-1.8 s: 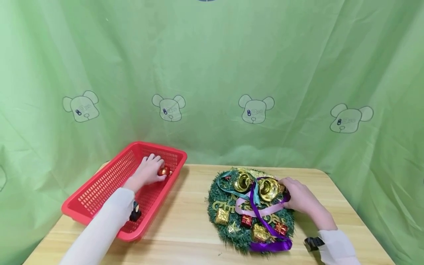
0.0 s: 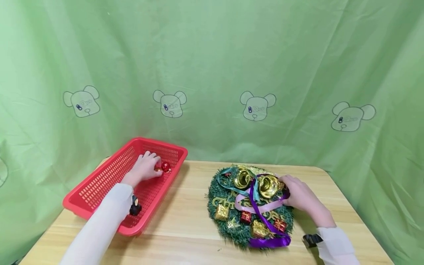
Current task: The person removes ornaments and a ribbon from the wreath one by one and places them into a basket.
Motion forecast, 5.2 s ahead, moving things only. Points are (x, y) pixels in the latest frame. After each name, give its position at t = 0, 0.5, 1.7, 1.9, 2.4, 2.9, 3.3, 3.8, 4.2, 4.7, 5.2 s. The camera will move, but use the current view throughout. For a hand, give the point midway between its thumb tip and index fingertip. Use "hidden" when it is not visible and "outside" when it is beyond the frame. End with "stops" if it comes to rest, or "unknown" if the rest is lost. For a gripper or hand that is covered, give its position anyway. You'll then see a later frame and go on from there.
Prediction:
dark green ribbon: (227, 187) (227, 187) (227, 187) (227, 187) (227, 187) (227, 187) (228, 185) (228, 185) (224, 182) (216, 180) (206, 173)
left hand: (171, 169) (173, 166) (209, 154) (218, 162) (229, 175) (233, 181) (231, 182) (228, 180) (222, 175) (211, 173) (206, 168)

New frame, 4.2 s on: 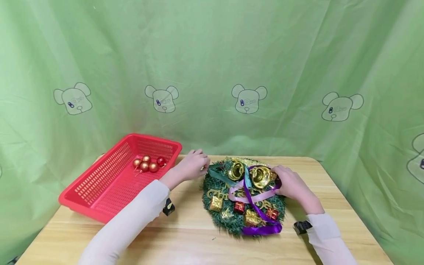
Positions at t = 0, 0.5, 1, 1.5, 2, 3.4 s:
dark green ribbon: (218, 175) (211, 173) (200, 167) (205, 168) hidden (198, 149)
left hand: (216, 168) (205, 166) (200, 161) (209, 163) (235, 167) (195, 129)

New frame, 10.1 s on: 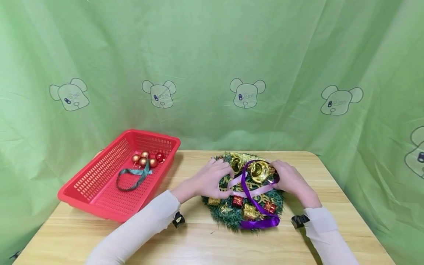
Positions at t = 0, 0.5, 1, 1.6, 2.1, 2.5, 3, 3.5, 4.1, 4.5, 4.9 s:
pink ribbon: (244, 194) (244, 194) (245, 193) (244, 185) (244, 185) (243, 183) (241, 179) (238, 174) (234, 173) (230, 173) (225, 175)
left hand: (242, 184) (242, 190) (240, 190) (235, 186) (236, 184) (233, 181) (230, 178) (225, 172) (216, 175) (213, 174) (207, 169)

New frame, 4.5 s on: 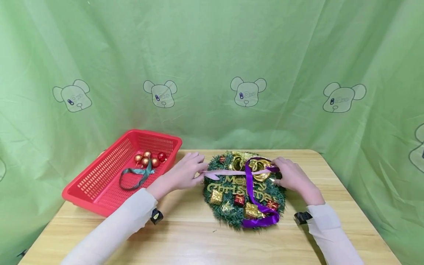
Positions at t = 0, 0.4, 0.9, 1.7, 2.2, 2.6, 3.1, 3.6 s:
pink ribbon: (232, 172) (227, 174) (218, 172) (220, 162) (204, 155) (192, 153) (190, 149) (182, 133)
left hand: (214, 173) (208, 168) (197, 159) (204, 143) (185, 132) (180, 126) (179, 120) (169, 106)

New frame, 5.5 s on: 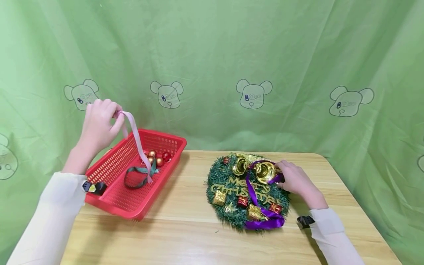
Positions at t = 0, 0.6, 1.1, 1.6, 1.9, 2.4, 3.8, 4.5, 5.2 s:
pink ribbon: (137, 138) (139, 154) (144, 157) (144, 161) (145, 163) (144, 165) stops
left hand: (133, 113) (142, 133) (149, 138) (149, 145) (149, 147) (149, 152) (150, 155) (154, 149) (185, 129)

